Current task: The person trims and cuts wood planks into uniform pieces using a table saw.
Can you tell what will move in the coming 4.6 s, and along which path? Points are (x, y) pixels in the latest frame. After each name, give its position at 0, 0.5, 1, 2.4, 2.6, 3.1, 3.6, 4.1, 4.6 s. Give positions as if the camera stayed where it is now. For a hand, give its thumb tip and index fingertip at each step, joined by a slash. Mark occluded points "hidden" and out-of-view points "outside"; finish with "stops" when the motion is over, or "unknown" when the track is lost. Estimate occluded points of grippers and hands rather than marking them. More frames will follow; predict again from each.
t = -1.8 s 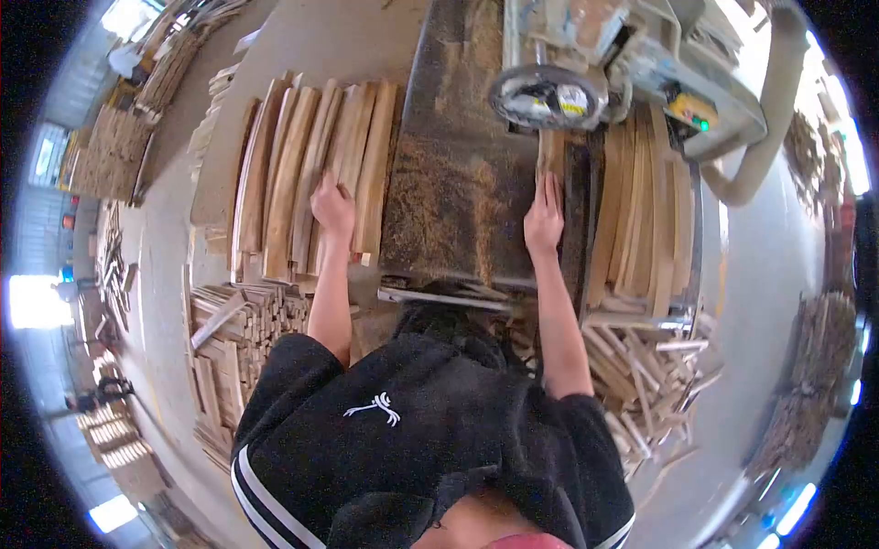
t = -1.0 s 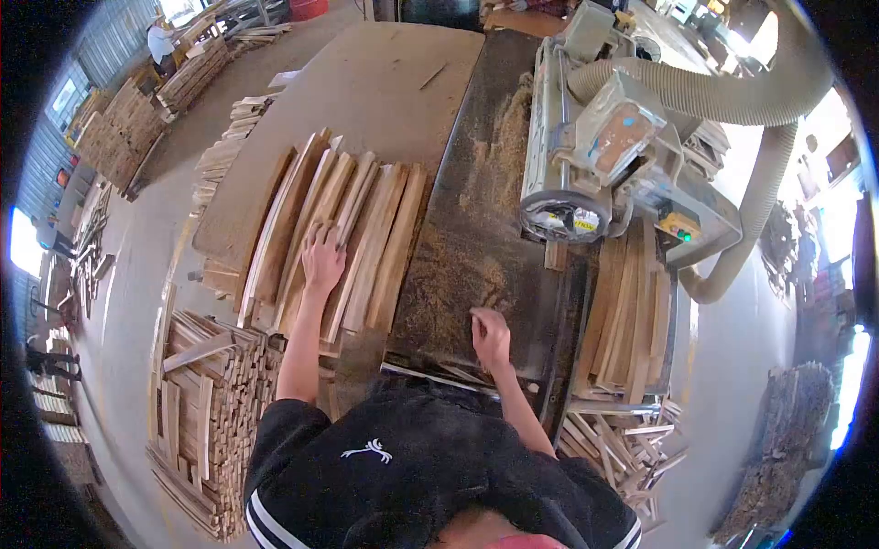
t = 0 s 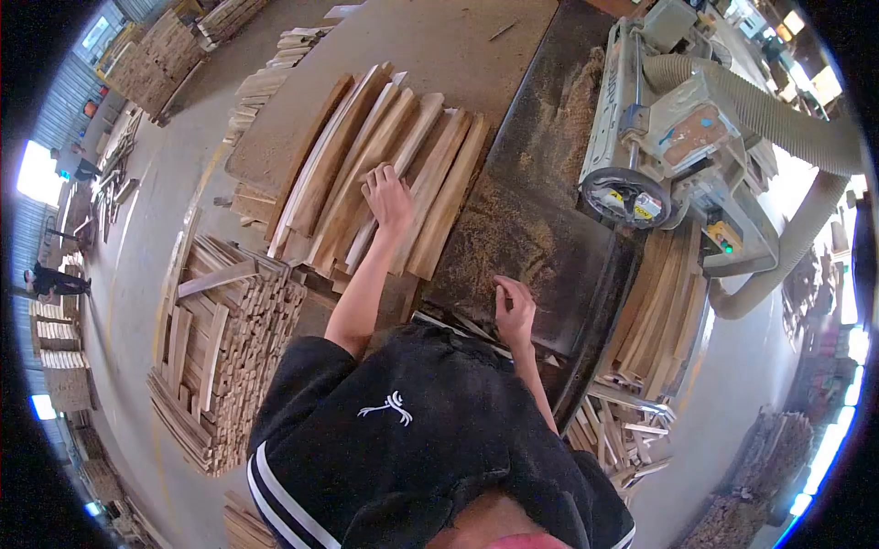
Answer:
light wooden plank: (402, 162) (381, 187) (393, 184) (609, 265) (611, 246) (613, 235) (621, 235) hidden hidden
light wooden plank: hidden hidden hidden (469, 175) (469, 175) (426, 186) (531, 244) (585, 294) (615, 272)
left hand: (401, 181)/(390, 169) (389, 183)/(376, 169) (409, 187)/(382, 164) (566, 276)/(567, 254) (475, 199)/(467, 174) (411, 198)/(407, 172) (509, 233)/(511, 225) (564, 306)/(562, 305) (563, 255)/(560, 261)
right hand: (502, 287)/(501, 279) (518, 292)/(516, 283) (487, 290)/(485, 279) (576, 309)/(588, 291) (586, 276)/(595, 260) (588, 242)/(589, 234) (525, 301)/(539, 288) (540, 368)/(564, 355) (571, 322)/(580, 308)

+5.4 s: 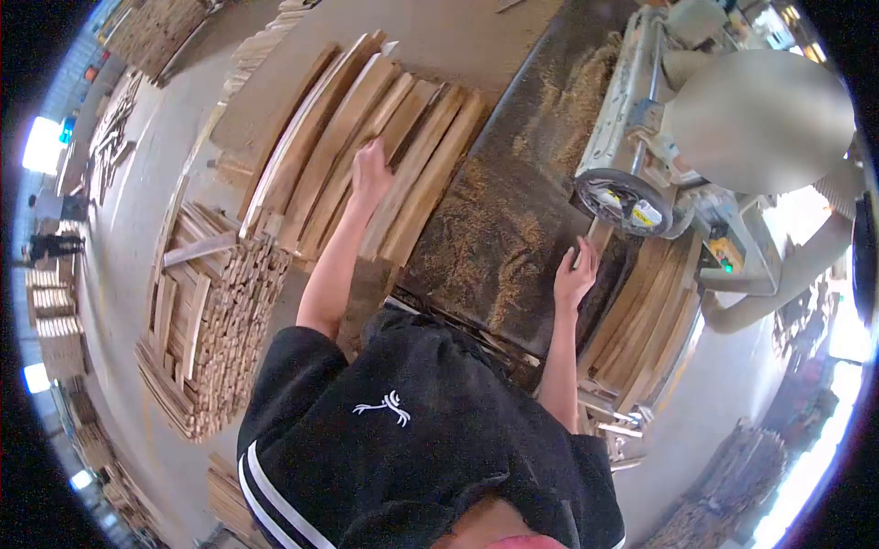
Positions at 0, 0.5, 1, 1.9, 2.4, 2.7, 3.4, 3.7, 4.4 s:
tan wooden plank: (376, 162) (405, 197) (531, 274) (603, 250) (603, 250) (603, 250) hidden hidden hidden
light wooden plank: (411, 167) (411, 167) (411, 167) (411, 167) (421, 161) (414, 163) (547, 286) (579, 286) (597, 244)
left hand: (385, 162)/(381, 136) (404, 169)/(412, 170) (527, 264)/(529, 260) (443, 188)/(436, 164) (419, 170)/(410, 161) (438, 171)/(426, 151) (529, 315)/(527, 289) (561, 328)/(563, 291) (442, 185)/(423, 157)
right hand: (572, 250)/(578, 239) (476, 305)/(486, 289) (490, 344)/(529, 326) (571, 277)/(583, 260) (549, 246)/(563, 234) (459, 283)/(472, 264) (504, 353)/(545, 334) (521, 354)/(544, 333) (574, 264)/(580, 250)

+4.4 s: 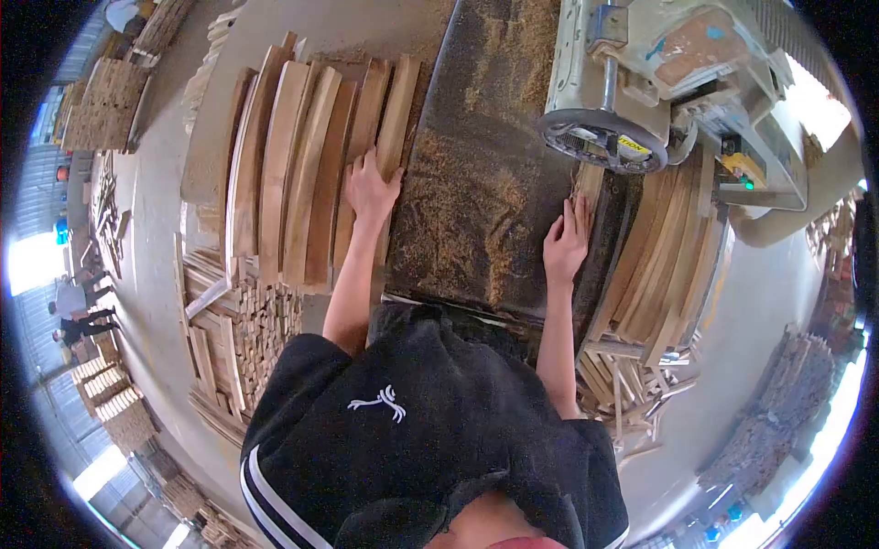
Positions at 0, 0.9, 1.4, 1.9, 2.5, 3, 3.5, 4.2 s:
golden wooden plank: (390, 148) (516, 245) (574, 254) (579, 208) (585, 198) (585, 198) hidden hidden
tan wooden plank: (360, 148) (360, 148) (360, 148) (360, 148) (381, 166) (477, 216) (542, 258) (579, 200)
left hand: (397, 169)/(369, 147) (505, 239)/(517, 236) (555, 260)/(565, 252) (365, 179)/(336, 159) (369, 182)/(344, 167) (463, 244)/(478, 232) (537, 300)/(532, 265) (524, 216)/(525, 186)
right hand: (566, 217)/(569, 200) (510, 342)/(547, 302) (530, 314)/(549, 295) (558, 235)/(565, 218) (497, 233)/(507, 210) (469, 330)/(510, 291) (519, 345)/(520, 327) (555, 261)/(566, 241)

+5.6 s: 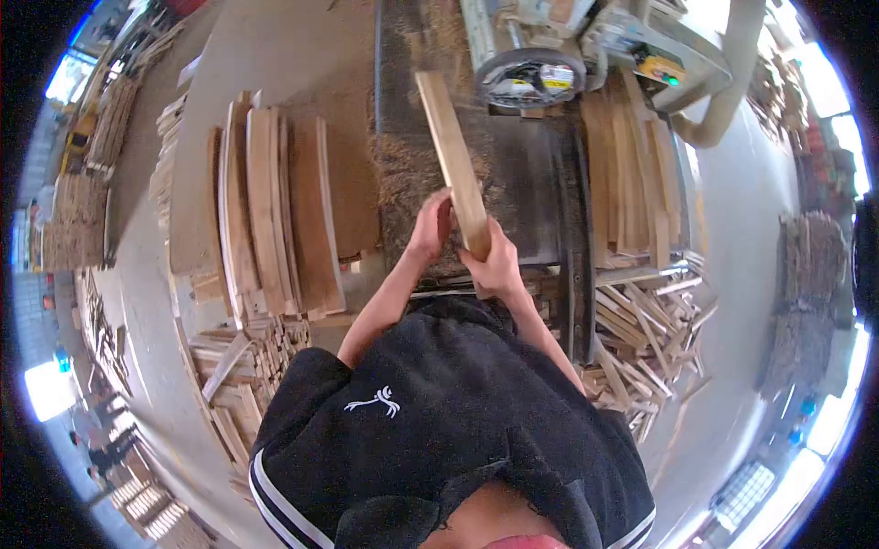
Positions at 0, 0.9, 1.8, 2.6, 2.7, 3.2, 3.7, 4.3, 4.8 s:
pale wooden plank: (455, 165) (541, 165) (530, 132) hidden hidden hidden hidden hidden hidden
wide reddish-brown plank: (313, 217) (313, 217) (339, 200) (536, 207) (543, 193) (532, 140) (524, 124) (524, 124) hidden
golden wooden plank: hidden hidden hidden (325, 218) (325, 218) (316, 190) (326, 208) (466, 189) (543, 191)
left hand: (450, 189)/(471, 184) (461, 177)/(454, 158) (331, 198)/(320, 192) (522, 207)/(525, 207) (533, 200)/(533, 200) (345, 191)/(332, 185) (332, 204)/(311, 200) (471, 193)/(471, 197) (553, 253)/(541, 214)
right hand: (457, 256)/(481, 216) (540, 230)/(541, 212) (492, 165)/(493, 156) (526, 276)/(547, 254) (523, 273)/(540, 248) (525, 178)/(527, 157) (500, 156)/(501, 150) (501, 270)/(510, 241) (532, 286)/(545, 262)

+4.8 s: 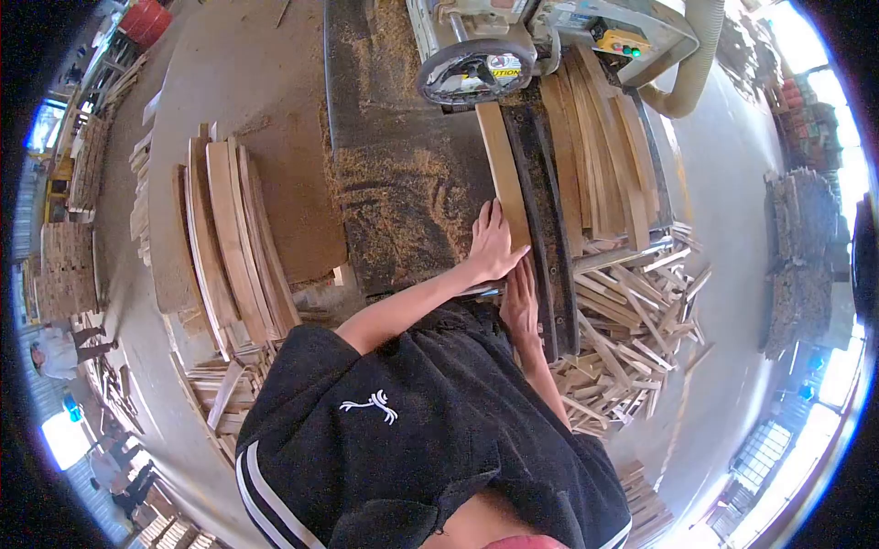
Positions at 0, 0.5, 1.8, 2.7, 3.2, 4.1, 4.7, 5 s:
golden wooden plank: (505, 185) (490, 129) hidden hidden hidden hidden hidden hidden
wide tan wooden plank: (229, 244) (229, 244) (487, 186) (487, 133) (482, 132) hidden hidden hidden
brown wooden plank: hidden hidden (213, 232) (213, 232) (212, 224) (257, 198) (447, 207) (498, 183)
left hand: (525, 247)/(508, 209) (332, 175)/(309, 161) (501, 233)/(483, 196) (249, 238)/(215, 229) (234, 237)/(211, 227) (270, 221)/(236, 208) (443, 207)/(452, 197) (506, 226)/(483, 192)
right hand: (507, 284)/(517, 258) (495, 175)/(490, 150) (510, 283)/(511, 253) (489, 169)/(478, 158) (444, 177)/(436, 168) (465, 243)/(460, 230) (443, 291)/(487, 229) (502, 273)/(522, 240)

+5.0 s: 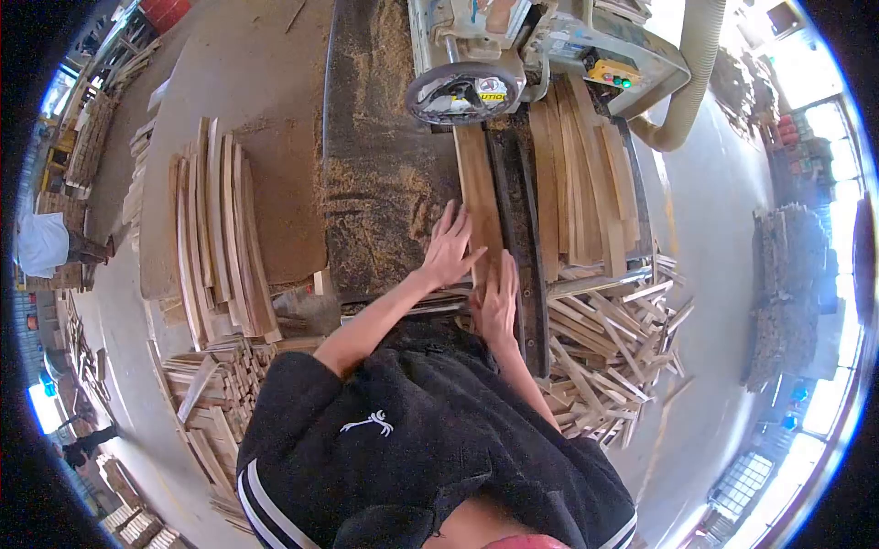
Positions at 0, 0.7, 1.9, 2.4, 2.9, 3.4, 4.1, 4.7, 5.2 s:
brown wooden plank: (478, 203) (472, 159) hidden hidden hidden hidden hidden hidden hidden
pale wooden plank: hidden hidden (363, 197) (475, 210) (476, 165) (467, 148) hidden hidden hidden
pale wooden plank: hidden hidden hidden hidden hidden (251, 210) (430, 209) (473, 245) (482, 189)
left hand: (482, 245)/(463, 210) (209, 222)/(192, 217) (396, 251)/(396, 238) (491, 274)/(491, 257) (266, 210)/(244, 201) (263, 234)/(237, 218) (424, 223)/(428, 211) (473, 253)/(476, 243) (471, 228)/(464, 193)
right hand: (475, 291)/(496, 259) (460, 180)/(467, 168) (399, 292)/(398, 241) (476, 298)/(478, 277) (471, 196)/(469, 178) (451, 173)/(453, 156) (433, 307)/(464, 256) (490, 310)/(490, 299) (481, 259)/(485, 233)

